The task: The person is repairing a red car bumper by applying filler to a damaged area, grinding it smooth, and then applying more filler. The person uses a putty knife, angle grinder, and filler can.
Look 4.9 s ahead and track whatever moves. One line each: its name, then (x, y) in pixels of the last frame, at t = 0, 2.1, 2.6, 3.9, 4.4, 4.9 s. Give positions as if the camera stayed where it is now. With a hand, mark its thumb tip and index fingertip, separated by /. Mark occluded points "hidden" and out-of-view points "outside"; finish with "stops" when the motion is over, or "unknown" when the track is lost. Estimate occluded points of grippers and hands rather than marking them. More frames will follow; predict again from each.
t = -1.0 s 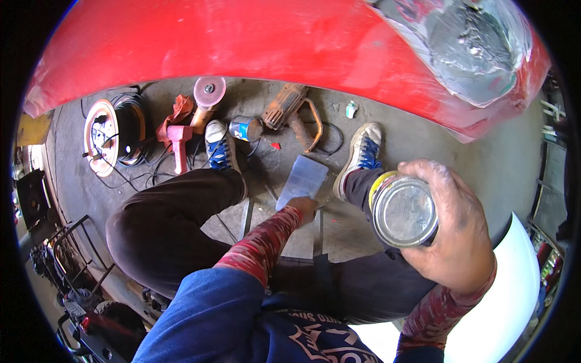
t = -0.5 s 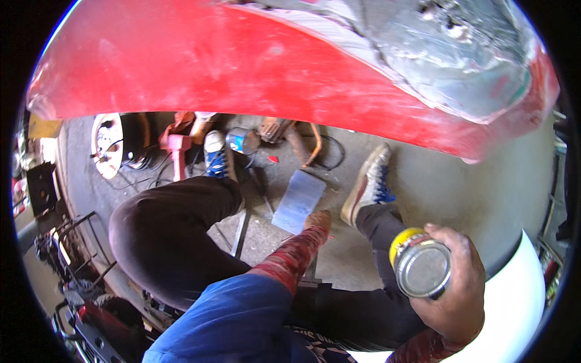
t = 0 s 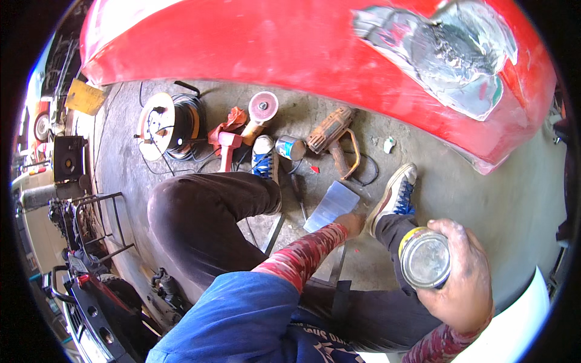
yellow-labelled metal can: (424, 257) (380, 199) (371, 197) (389, 201) (378, 193) (368, 193)
round metal can lid: (427, 260) (383, 195) (374, 195) (395, 198) (382, 189) (372, 190)
pink pistol-grip power tool: (228, 148) (226, 146) (232, 149) (224, 188) (220, 190) (220, 190)
orange rag: (228, 124) (228, 124) (228, 124) (212, 163) (204, 162) (204, 162)
left hand: (362, 223)/(361, 221) (239, 157)/(229, 154) (238, 169)/(228, 154) (234, 199)/(219, 194) (235, 169)/(229, 162) (254, 136)/(257, 124)
right hand: (422, 278)/(437, 224) (386, 222)/(383, 169) (380, 222)/(372, 167) (396, 225)/(393, 169) (383, 217)/(380, 164) (371, 218)/(373, 167)

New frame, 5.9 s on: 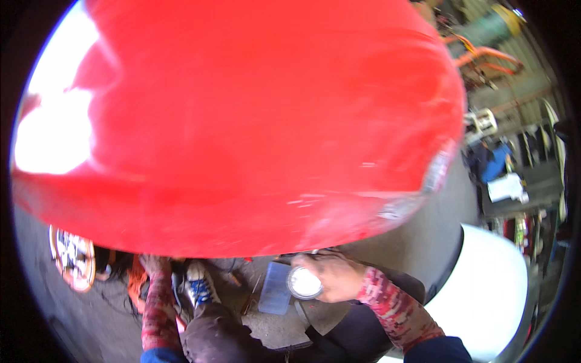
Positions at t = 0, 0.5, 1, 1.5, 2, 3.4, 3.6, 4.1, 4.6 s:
yellow-labelled metal can: (305, 282) (302, 291) (311, 289) (337, 273) (316, 272) (354, 298) (350, 299) (358, 304) (357, 307)
round metal can lid: (305, 282) (302, 292) (311, 290) (336, 272) (317, 269) (360, 295) (352, 298) (361, 304) (360, 307)
blue-labelled metal can: hidden hidden hidden hidden (212, 254) (254, 350) (243, 357) (168, 70) (274, 317)
flat screwdriver with black and yellow handle: hidden hidden hidden hidden hidden (274, 330) (261, 333) (244, 73) (250, 226)
left hand: (168, 255)/(159, 244) (190, 260)/(183, 249) (221, 256)/(208, 241) (234, 247)/(218, 233) (222, 260)/(186, 251) (274, 336)/(217, 316) (271, 344)/(203, 318) (261, 118)/(97, 7) (298, 300)/(186, 200)
right hand: (316, 288)/(294, 260) (318, 297)/(290, 267) (326, 293)/(301, 263) (339, 284)/(326, 253) (327, 284)/(306, 251) (344, 316)/(367, 275) (339, 317)/(362, 276) (345, 322)/(371, 284) (343, 325)/(370, 287)

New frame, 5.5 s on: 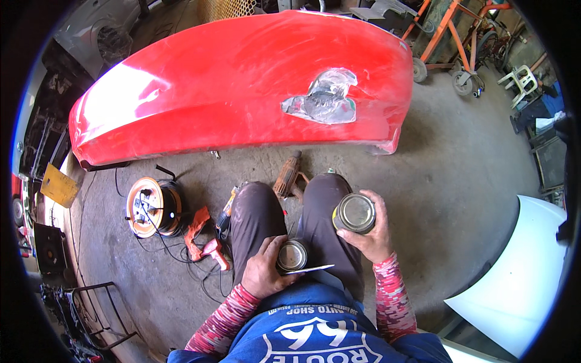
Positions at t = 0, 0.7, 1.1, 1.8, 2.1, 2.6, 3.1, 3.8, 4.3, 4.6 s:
yellow-labelled metal can: (354, 213) (357, 213) (338, 207) (325, 211) (328, 209) (329, 210) (332, 204) (337, 200) (332, 204) (336, 202)
round metal can lid: (357, 212) (357, 213) (338, 207) (325, 211) (329, 209) (330, 210) (334, 204) (344, 199) (332, 204) (340, 201)
flat screwdriver with black and yellow handle: (300, 270) (304, 271) (290, 232) (288, 226) (292, 222) (295, 225) (297, 221) (311, 221) (302, 213) (299, 216)
left hand: (300, 273)/(285, 236) (305, 275)/(290, 243) (275, 252)/(279, 236) (263, 250)/(280, 227) (264, 239)/(283, 221) (270, 246)/(286, 226) (281, 238)/(295, 218) (294, 236)/(308, 218) (284, 230)/(295, 215) (280, 232)/(290, 218)
right hand: (340, 230)/(362, 193) (345, 230)/(363, 190) (326, 224)/(344, 186) (315, 226)/(331, 186) (318, 222)/(330, 184) (322, 224)/(330, 187) (325, 221)/(333, 182) (326, 216)/(339, 178) (321, 223)/(326, 180) (326, 223)/(339, 177)

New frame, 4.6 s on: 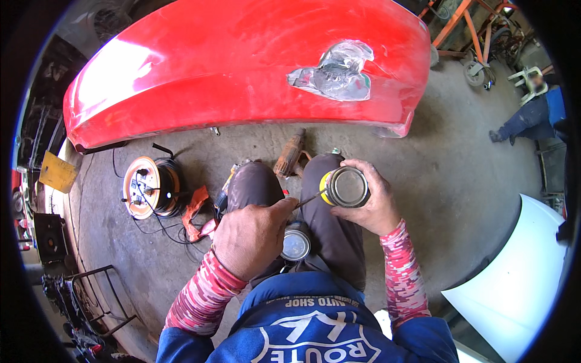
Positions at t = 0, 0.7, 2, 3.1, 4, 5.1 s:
yellow-labelled metal can: (344, 187) (346, 188) (342, 187) (338, 198) (330, 199) (269, 194)
round metal can lid: (349, 186) (352, 187) (348, 187) (344, 195) (388, 183) (375, 192)
flat screwdriver with black and yellow handle: (304, 201) (307, 203) (307, 192) (331, 174) (323, 170) hidden
left hand: (282, 219)/(293, 204) (294, 217)/(304, 201) (296, 203)/(302, 193) (334, 222)/(329, 173) (333, 224)/(325, 172) (291, 224)/(252, 173)
right hand: (332, 209)/(348, 160) (336, 210)/(347, 163) (333, 207)/(337, 162) (329, 203)/(342, 172) (413, 179)/(384, 162) (390, 189)/(373, 182)

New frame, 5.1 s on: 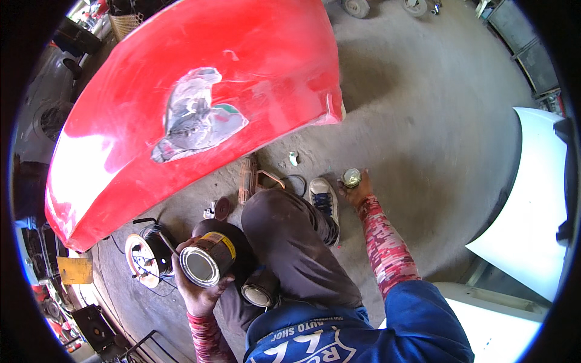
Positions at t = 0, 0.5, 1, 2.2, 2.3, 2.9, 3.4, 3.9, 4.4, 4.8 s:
yellow-labelled metal can: (208, 259) (222, 252) (227, 254) (293, 248) (294, 248) (308, 238) (309, 238) (304, 236) (291, 247) (290, 255)
round metal can lid: (351, 178) (354, 192) hidden hidden hidden hidden hidden hidden hidden hidden
flat screwdriver with black and yellow handle: hidden hidden (198, 233) (208, 268) (210, 267) (241, 275) (226, 272) (249, 277) (225, 272) (228, 270)
left hand: (235, 281)/(190, 242) (246, 277)/(201, 233) (255, 274)/(210, 232) (213, 292)/(217, 277) (214, 291)/(218, 277) (256, 309)/(241, 281) (229, 292)/(229, 281) (260, 304)/(243, 279) (229, 294)/(231, 283) (230, 292)/(234, 279)
right hand: (365, 169)/(345, 169) (355, 195)/(355, 193) (314, 210)/(317, 177) (277, 267)/(286, 223) (277, 268)/(288, 223) (286, 261)/(304, 214) (287, 263)/(307, 214) (284, 261)/(307, 211) (276, 270)/(293, 222) (278, 274)/(287, 227)

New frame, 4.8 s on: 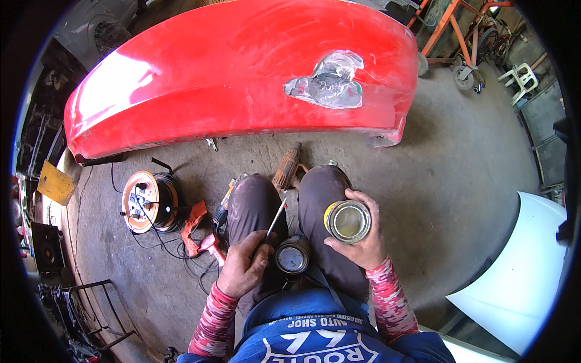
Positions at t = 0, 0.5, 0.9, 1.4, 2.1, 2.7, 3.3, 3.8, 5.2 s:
yellow-labelled metal can: (348, 221) (336, 210) (337, 211) (336, 210) (337, 213) (338, 211) (338, 212) (336, 212) (368, 180)
blue-labelled metal can: (292, 256) (292, 256) (292, 256) (292, 256) (292, 256) (289, 259) (293, 257) (295, 257) (305, 198)
flat screwdriver with black and yellow handle: (272, 225) (277, 227) (280, 228) (285, 231) (269, 234) (292, 229) (298, 234) (297, 233) (298, 187)
left hand: (265, 248)/(271, 237) (265, 251)/(274, 236) (265, 252)/(270, 239) (268, 252)/(275, 238) (263, 251)/(269, 218) (292, 269)/(282, 235) (300, 278)/(287, 237) (297, 276)/(287, 236) (308, 213)/(294, 190)
right hand: (326, 239)/(356, 196) (314, 228)/(342, 185) (318, 236)/(350, 184) (318, 236)/(351, 180) (319, 237)/(352, 185) (325, 231)/(349, 189) (325, 231)/(350, 190) (325, 230)/(347, 189) (359, 187)/(377, 172)

